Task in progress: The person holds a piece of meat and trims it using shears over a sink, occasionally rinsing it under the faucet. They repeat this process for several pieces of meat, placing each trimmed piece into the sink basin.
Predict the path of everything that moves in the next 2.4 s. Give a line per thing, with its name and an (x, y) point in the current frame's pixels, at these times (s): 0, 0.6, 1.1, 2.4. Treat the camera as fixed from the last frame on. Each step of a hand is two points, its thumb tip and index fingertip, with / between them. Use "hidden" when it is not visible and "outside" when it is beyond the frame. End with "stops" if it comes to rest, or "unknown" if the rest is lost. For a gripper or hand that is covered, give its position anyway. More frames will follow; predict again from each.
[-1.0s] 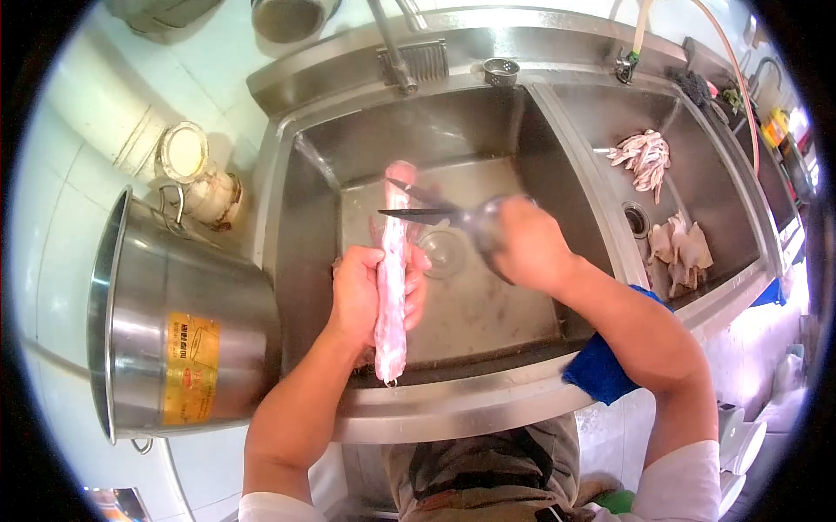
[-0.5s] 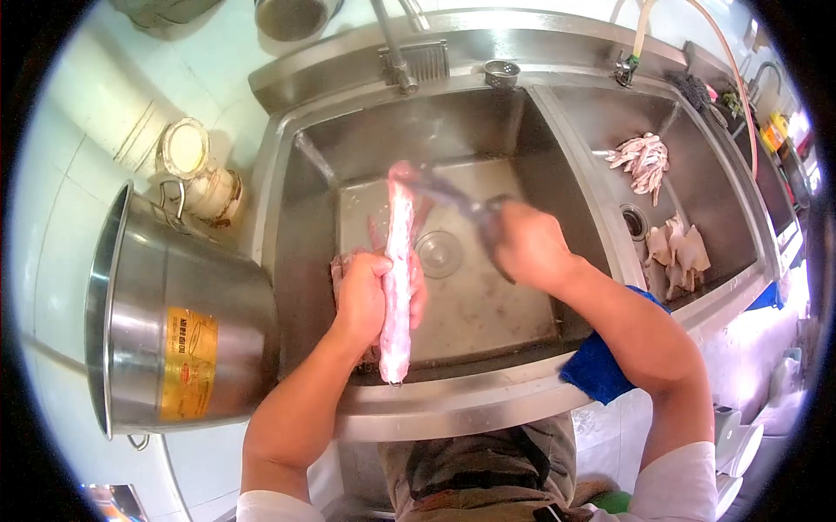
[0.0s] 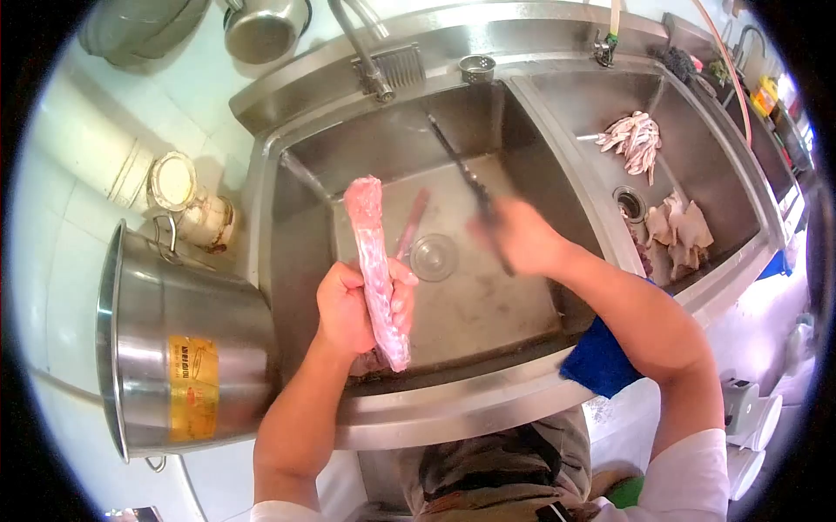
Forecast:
dark metal shears: (478, 196) (444, 225) (443, 243) (463, 224)
left hand: (358, 271)/(410, 279) (373, 259)/(403, 244) (385, 284)/(396, 248) (372, 258)/(378, 238)
right hand: (474, 237)/(486, 230) (470, 240)/(482, 237) (487, 260)/(495, 247) (478, 256)/(489, 253)

